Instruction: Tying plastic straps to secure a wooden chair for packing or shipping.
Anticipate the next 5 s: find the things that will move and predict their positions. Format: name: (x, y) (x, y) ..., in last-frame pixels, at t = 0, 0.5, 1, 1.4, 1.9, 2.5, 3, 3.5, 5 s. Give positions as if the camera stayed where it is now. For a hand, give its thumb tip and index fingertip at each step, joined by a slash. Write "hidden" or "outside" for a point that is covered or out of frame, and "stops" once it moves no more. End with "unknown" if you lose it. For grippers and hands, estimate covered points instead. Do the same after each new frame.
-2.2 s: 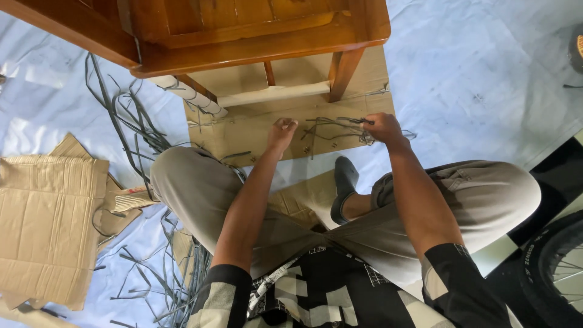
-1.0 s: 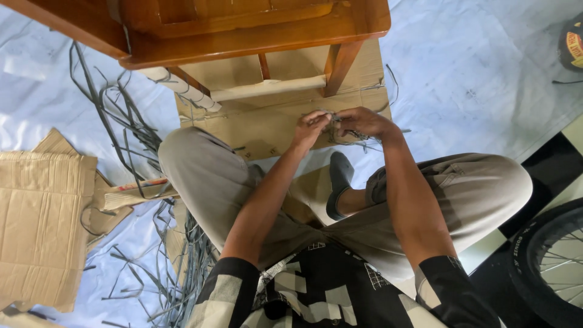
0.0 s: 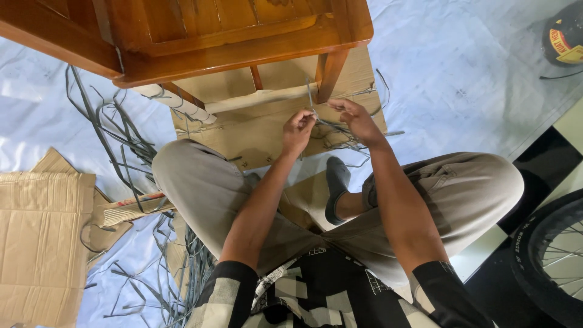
short grey plastic strap: (312, 108) (314, 108) (321, 121) (318, 120) (315, 117) (319, 108) (320, 105) hidden hidden
left hand: (315, 118)/(315, 115) (312, 120)/(312, 118) (304, 100)/(308, 82) (304, 109)/(304, 91) (313, 104)/(308, 95) (313, 89)/(312, 90) (311, 91)/(305, 102) (312, 99)/(306, 104) (306, 106)/(305, 105)
right hand: (341, 118)/(328, 100) (314, 108)/(316, 112) (324, 130)/(322, 132) (321, 125)/(318, 124) (322, 101)/(316, 103) (323, 98)/(318, 96) (321, 98)/(320, 104) (318, 90)/(319, 97) (312, 92)/(312, 95)

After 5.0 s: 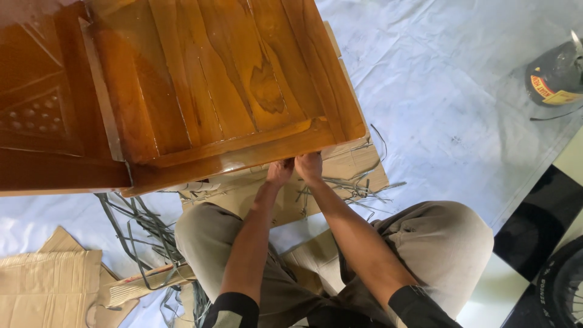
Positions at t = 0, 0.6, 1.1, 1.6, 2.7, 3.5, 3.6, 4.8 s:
short grey plastic strap: hidden (302, 165) (309, 163) (304, 162) (298, 162) (292, 160) (291, 157) (285, 176)
left hand: (294, 160)/(293, 158) (288, 161)/(289, 151) (299, 159)/(302, 151) (303, 159)/(302, 155) (290, 159)/(301, 150) (288, 160)/(289, 156) (287, 159)/(287, 156) (286, 182)/(284, 181)
right hand: (299, 150)/(299, 152) (295, 162)/(303, 147) (326, 167)/(314, 167) (311, 165)/(309, 160) (297, 167)/(294, 172) (292, 169)/(294, 173) (293, 171)/(293, 174) (285, 198)/(283, 200)

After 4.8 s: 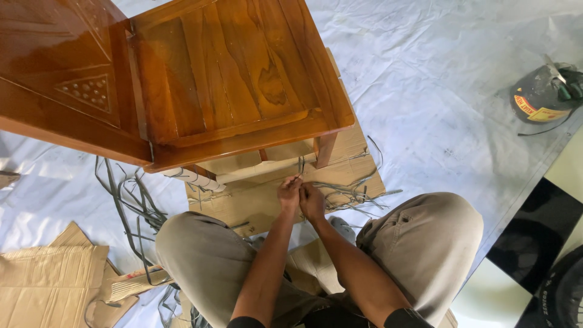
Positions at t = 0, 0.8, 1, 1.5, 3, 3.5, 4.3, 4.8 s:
left hand: (302, 177)/(300, 176) (299, 182)/(302, 180) (298, 183)/(300, 180) (297, 185)/(297, 178) (305, 169)/(303, 169) (306, 165)/(302, 167) (298, 170)/(302, 169) (301, 168)/(304, 166)
right hand: (301, 188)/(299, 191) (299, 168)/(302, 173) (294, 168)/(301, 173) (298, 166)/(301, 169) (308, 176)/(303, 169) (303, 173)/(303, 173) (307, 174)/(306, 175) (305, 171)/(304, 171)

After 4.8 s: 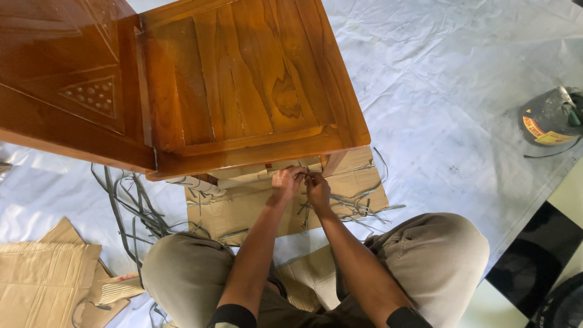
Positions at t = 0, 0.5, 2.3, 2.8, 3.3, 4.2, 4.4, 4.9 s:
left hand: (303, 174)/(307, 172) (303, 175)/(305, 170) (292, 167)/(291, 167) (301, 163)/(296, 163) (307, 172)/(306, 168) (302, 168)/(302, 165) stops
right hand: (308, 177)/(306, 176) (308, 177)/(303, 174) (319, 187)/(316, 182) (311, 189)/(309, 182) (308, 176)/(305, 170) (306, 165)/(311, 168) stops

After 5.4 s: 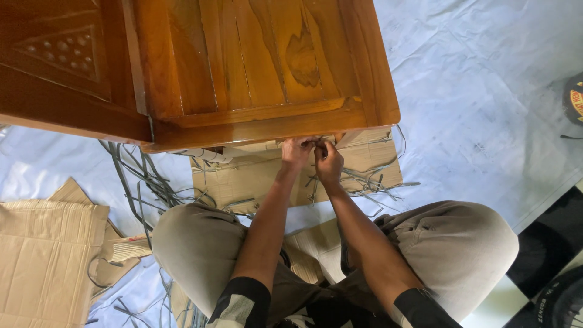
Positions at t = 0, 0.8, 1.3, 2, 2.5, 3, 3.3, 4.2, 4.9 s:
bunch of grey plastic straps: (366, 181) (366, 181) (366, 181) (366, 181) (355, 177) (355, 179) (353, 179) (335, 175) (336, 183)
short grey plastic strap: hidden hidden hidden hidden (319, 172) (315, 178) (310, 179) (280, 167) (293, 194)
left hand: (312, 142)/(314, 137) (314, 140)/(311, 139) (308, 138)/(305, 143) (320, 147)/(305, 122) (322, 187)/(322, 179) (316, 195)/(315, 190) (315, 194)/(314, 191) (291, 162)/(291, 167) (289, 186)/(285, 190)
right hand: (317, 146)/(318, 146) (320, 148)/(321, 146) (327, 162)/(327, 162) (337, 166)/(339, 165) (360, 171)/(370, 160) (366, 175)/(366, 168) (362, 181)/(361, 171) (343, 184)/(344, 175) (283, 175)/(283, 174)

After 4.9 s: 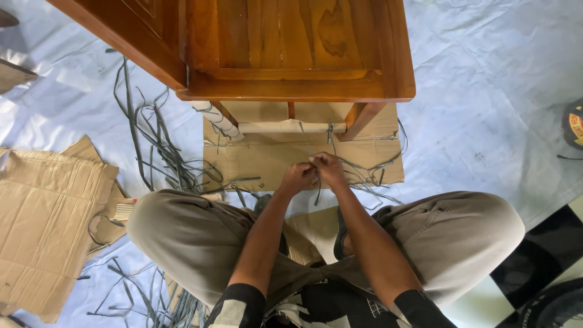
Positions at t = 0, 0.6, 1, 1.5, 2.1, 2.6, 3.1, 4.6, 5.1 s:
short grey plastic strap: (318, 179) (315, 179) (313, 169) (307, 156) (308, 163) (308, 139) (315, 132) (312, 150) (310, 145)
left hand: (315, 171)/(310, 175) (298, 137)/(305, 124) (301, 137)/(303, 126) (308, 132)/(299, 131) (306, 127)/(299, 131) (307, 130)/(302, 126) (310, 130)/(306, 128) (312, 144)/(308, 139) (310, 136)/(304, 132)
right hand: (311, 159)/(311, 160) (311, 169)/(310, 171) (315, 153)/(312, 152) (310, 141)/(311, 139) (307, 144)/(308, 142) (311, 141)/(311, 146) (319, 117)/(321, 118) (316, 145)/(312, 147) (310, 154)/(308, 155)

